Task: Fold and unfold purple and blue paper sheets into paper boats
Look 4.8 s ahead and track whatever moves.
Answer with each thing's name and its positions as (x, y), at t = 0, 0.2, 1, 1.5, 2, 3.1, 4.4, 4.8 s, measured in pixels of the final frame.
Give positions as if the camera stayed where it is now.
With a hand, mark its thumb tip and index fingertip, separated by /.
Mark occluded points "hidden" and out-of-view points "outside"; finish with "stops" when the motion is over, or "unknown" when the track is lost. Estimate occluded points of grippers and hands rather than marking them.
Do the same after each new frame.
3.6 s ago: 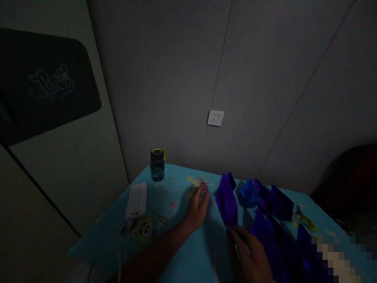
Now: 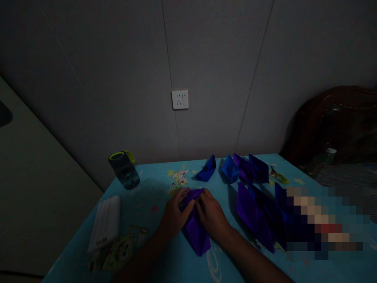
purple paper boat / sheet: (196, 222) (194, 225) (187, 218) (191, 229) (191, 213) (178, 230) (151, 227) (147, 231)
left hand: (194, 201)/(192, 190) (194, 203)/(193, 190) (186, 198)/(192, 192) (184, 197)/(192, 192) (174, 189)/(180, 192) (130, 197)/(137, 192) (178, 260)/(182, 229) (177, 252)/(184, 228)
right hand: (197, 201)/(192, 200) (195, 200)/(194, 198) (205, 188)/(200, 192) (203, 187)/(199, 190) (211, 182)/(207, 188) (234, 164)/(229, 169) (180, 175)/(176, 173) (197, 178)/(200, 173)

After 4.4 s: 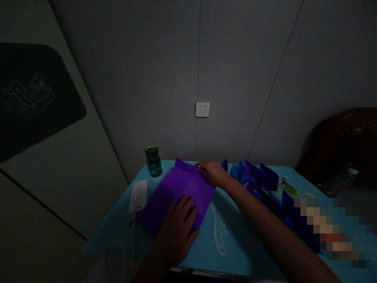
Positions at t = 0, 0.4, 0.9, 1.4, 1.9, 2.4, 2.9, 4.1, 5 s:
purple paper boat / sheet: (177, 200) (172, 205) (183, 202) (195, 211) stops
dark blue paper boat / sheet: (224, 165) (222, 166) (221, 169) (202, 172) (205, 176) (206, 180) (209, 181) (204, 172) (204, 191)
left hand: (193, 229)/(197, 209) (191, 227)/(198, 211) (208, 214)/(206, 198) (198, 177)/(198, 174) (199, 185)/(197, 172) (202, 189)/(201, 181) (201, 187)/(200, 181) (175, 171)/(175, 166) (168, 204)/(171, 190)
right hand: (198, 169)/(195, 168) (210, 175)/(213, 172) (215, 179)/(213, 180) (202, 198)/(197, 198) (210, 189)/(208, 186) (214, 190)/(213, 179) (214, 187)/(217, 182) (233, 177)/(223, 177) (230, 162)/(228, 164)

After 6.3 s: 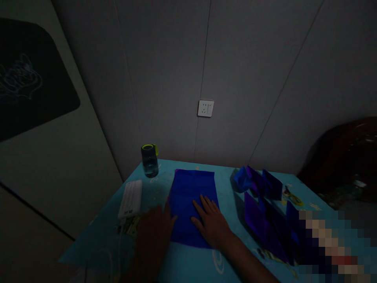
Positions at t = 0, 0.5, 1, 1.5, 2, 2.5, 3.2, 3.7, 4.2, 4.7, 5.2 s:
purple paper boat / sheet: (261, 225) (261, 225) (261, 225) (261, 225) (261, 225) (261, 225) (236, 198) (204, 184) (208, 191) (210, 196) (213, 195)
left hand: (174, 215)/(169, 207) (178, 173)/(182, 169) (179, 171)/(177, 170) (206, 183)/(211, 178) (206, 183)/(211, 178) (205, 183)/(210, 182) (213, 201)/(217, 192) (198, 184)/(199, 178) (201, 186)/(199, 174) (206, 188)/(207, 187) (207, 188)/(208, 192)
right hand: (191, 217)/(194, 200) (193, 215)/(194, 200) (194, 215)/(194, 200) (192, 219)/(187, 208) (154, 260)/(149, 233) (242, 248)/(230, 235) (251, 225)/(245, 219) (212, 195)/(206, 190) (216, 191)/(214, 184) (215, 191)/(216, 185) (218, 192)/(217, 190)

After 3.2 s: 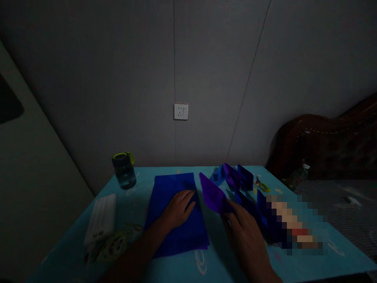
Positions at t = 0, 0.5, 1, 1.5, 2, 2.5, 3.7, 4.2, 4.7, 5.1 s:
purple paper boat / sheet: (214, 196) (184, 188) (188, 195) (190, 199) (193, 197) (191, 195) (192, 195) (188, 193) (194, 200) (195, 200)
left hand: (194, 203)/(197, 193) (177, 188)/(179, 182) (181, 190)/(178, 178) (186, 192)/(187, 190) (186, 191)/(188, 195) (184, 189)/(186, 188) (186, 189)/(183, 187) (179, 185)/(176, 179) (183, 188)/(186, 188) (181, 187)/(183, 198)
right hand: (228, 219)/(223, 214) (191, 197)/(185, 193) (196, 193)/(194, 186) (195, 193)/(195, 186) (198, 193)/(196, 191) (200, 191)/(198, 190) (209, 189)/(208, 195) (202, 190)/(201, 201) (202, 188)/(199, 192) (205, 187)/(202, 187)

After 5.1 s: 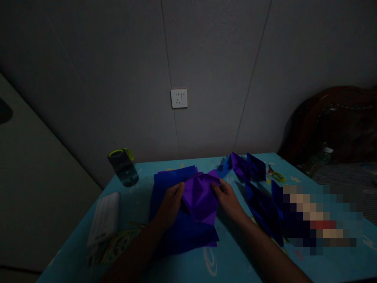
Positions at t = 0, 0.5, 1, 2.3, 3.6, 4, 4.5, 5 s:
purple paper boat / sheet: (200, 197) (200, 203) (198, 204) (180, 196) (165, 209) (178, 202) (173, 200) (176, 198)
left hand: (184, 184)/(187, 195) (186, 195)/(196, 190) (188, 199)/(191, 191) (141, 186)/(141, 169) (121, 232)/(92, 219) (159, 255)/(160, 227) (161, 251)/(169, 241) (158, 234)/(156, 220)
right hand: (211, 182)/(208, 182) (210, 183)/(207, 191) (206, 187)/(201, 191) (220, 175)/(215, 175) (224, 185)/(225, 194) (216, 150)/(214, 151) (211, 205)/(209, 199) (204, 214)/(204, 209)

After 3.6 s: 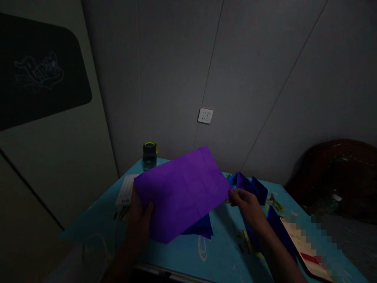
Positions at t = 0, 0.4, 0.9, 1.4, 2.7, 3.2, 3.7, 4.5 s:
purple paper boat / sheet: (181, 193) (190, 192) (185, 191) (187, 191) (185, 200) (188, 202) stops
left hand: (151, 197)/(134, 183) (172, 221)/(172, 207) (172, 221)/(175, 221) (167, 213)/(166, 204) (174, 224)/(175, 216) (180, 223)/(183, 209) (180, 224)/(184, 208) (182, 229)/(186, 214)
right hand: (228, 189)/(227, 198) (227, 162)/(225, 163) (213, 205)/(212, 201) (205, 211)/(206, 209) (206, 226)/(202, 217) (189, 206)/(183, 197) (184, 183)/(191, 176) (218, 188)/(223, 183)

